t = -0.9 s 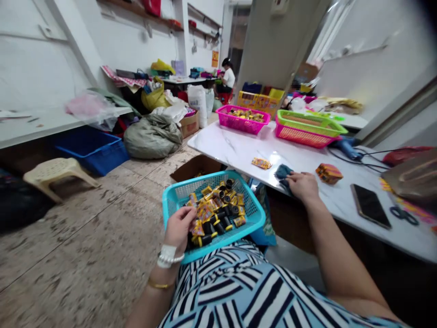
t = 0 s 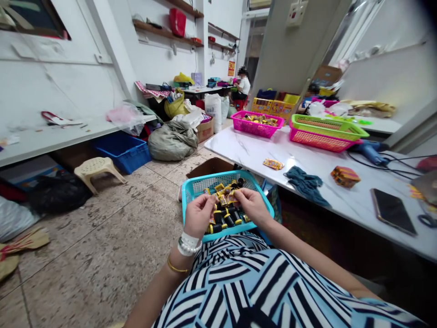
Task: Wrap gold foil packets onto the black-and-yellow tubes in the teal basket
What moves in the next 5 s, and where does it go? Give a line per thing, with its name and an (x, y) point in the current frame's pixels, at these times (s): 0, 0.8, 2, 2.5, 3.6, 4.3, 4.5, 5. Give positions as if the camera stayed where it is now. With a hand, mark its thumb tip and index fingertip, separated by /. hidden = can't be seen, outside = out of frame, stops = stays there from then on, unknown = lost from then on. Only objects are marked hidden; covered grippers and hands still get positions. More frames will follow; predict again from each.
left hand: (217, 195)/(218, 202) (223, 201)/(225, 205) (222, 201)/(221, 201) (223, 201)/(220, 201) (215, 197)/(212, 200) (215, 197)/(215, 200) (215, 197)/(215, 199) (221, 200)/(222, 201)
right hand: (233, 190)/(233, 199) (231, 199)/(232, 204) (231, 201)/(230, 204) (224, 202)/(223, 201) (232, 197)/(228, 191) (227, 199)/(227, 195) (226, 201)/(228, 198) (226, 209)/(224, 198)

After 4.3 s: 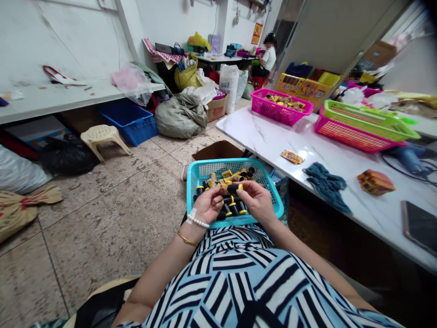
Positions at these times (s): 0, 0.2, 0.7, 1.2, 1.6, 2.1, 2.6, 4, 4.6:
black-and-yellow tube: (234, 189) (234, 189) (230, 193) (229, 193) (229, 194) (228, 188) (225, 196) hidden hidden
left hand: (222, 185)/(221, 188) (223, 185)/(222, 187) (230, 190)/(229, 190) (231, 190)/(228, 189) (228, 189)/(228, 191) (227, 189)/(224, 183) (226, 187)/(223, 197) (211, 172)/(211, 177) (188, 172)/(189, 176)
right hand: (237, 190)/(237, 186) (235, 192)/(237, 188) (233, 200)/(233, 188) (236, 200)/(233, 191) (236, 201)/(233, 193) (233, 192)/(232, 194) (227, 197)/(229, 196) (265, 182)/(264, 182) (214, 206)/(209, 201)

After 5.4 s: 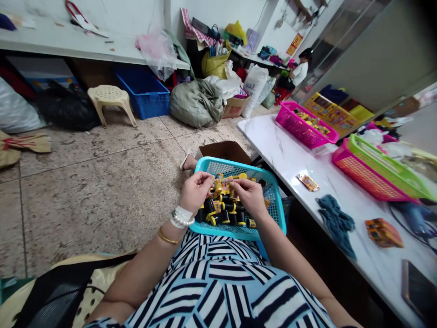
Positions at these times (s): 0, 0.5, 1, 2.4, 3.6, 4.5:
left hand: (217, 177)/(214, 180) (215, 178)/(214, 183) (229, 196)/(227, 195) (224, 187)/(229, 190) (223, 187)/(224, 188) (219, 185)/(220, 184)
right hand: (232, 182)/(229, 184) (233, 183)/(232, 188) (228, 194)/(226, 193) (244, 183)/(243, 195) (239, 187)/(236, 193) (230, 186)/(228, 190)

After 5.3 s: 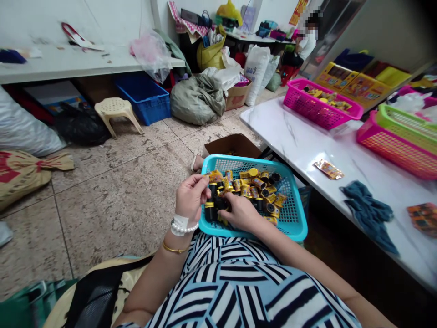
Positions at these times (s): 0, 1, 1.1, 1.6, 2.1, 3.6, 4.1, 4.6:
gold foil packet: (214, 178) (230, 192) (230, 192) (233, 191) (231, 200) hidden hidden (264, 179)
black-and-yellow tube: (222, 204) (243, 195) (242, 194) (241, 195) (235, 202) hidden hidden (264, 181)
left hand: (212, 176)/(208, 181) (230, 188)/(225, 190) (230, 188)/(225, 190) (227, 184)/(224, 184) (244, 200)/(238, 199) unknown
right hand: (221, 212)/(222, 203) (247, 201)/(241, 189) (246, 200)/(238, 183) (244, 202)/(241, 189) (238, 210)/(239, 200) unknown

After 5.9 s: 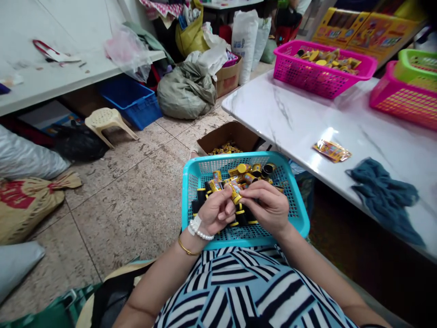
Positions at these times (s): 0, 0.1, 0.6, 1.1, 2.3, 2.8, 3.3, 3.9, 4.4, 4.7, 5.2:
gold foil packet: hidden hidden hidden hidden hidden (218, 209) (218, 209) (218, 209) (218, 209) (225, 206) (230, 198)
black-and-yellow tube: hidden hidden hidden hidden hidden hidden hidden (253, 211) (241, 222) stops
left hand: (235, 186)/(231, 203) (235, 187)/(232, 202) (232, 187)/(232, 203) (230, 184)/(230, 195) (229, 184)/(229, 196) (211, 194)/(213, 198) (229, 206)/(229, 208) (215, 204)/(217, 205) (216, 195)/(211, 193) (220, 201)/(218, 207) (227, 202)/(224, 208)
right hand: (243, 200)/(240, 197) (244, 198)/(242, 196) (238, 201)/(233, 196) (235, 198)/(240, 191) (235, 201)/(230, 192) (249, 194)/(242, 185) (246, 204)/(246, 200) (257, 216)/(250, 208) (239, 208)/(234, 198) (244, 195)/(239, 194) (227, 204)/(231, 214)

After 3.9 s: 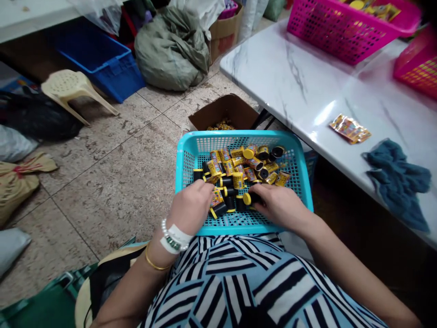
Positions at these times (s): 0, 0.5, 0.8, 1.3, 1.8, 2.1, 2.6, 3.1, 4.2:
gold foil packet: (216, 197) (216, 197) (222, 195) (229, 186) (218, 194) (222, 190) (225, 190) (216, 187) (218, 188)
black-and-yellow tube: (253, 198) (240, 210) (240, 210) (240, 210) (240, 210) (240, 210) (240, 210) hidden hidden
left hand: (211, 193)/(213, 193) (211, 182)/(205, 180) (217, 189)/(215, 197) (226, 192)/(222, 198) (217, 184)/(214, 190) (214, 179)/(214, 190) (200, 191)/(215, 197) (216, 194)/(216, 195) (219, 189)/(216, 188)
right hand: (256, 202)/(249, 194) (239, 196)/(232, 185) (246, 183)/(239, 181) (226, 194)/(231, 204) (236, 175)/(236, 183) (225, 184)/(228, 194) (234, 178)/(239, 195) (222, 191)/(221, 198) (245, 201)/(245, 184)

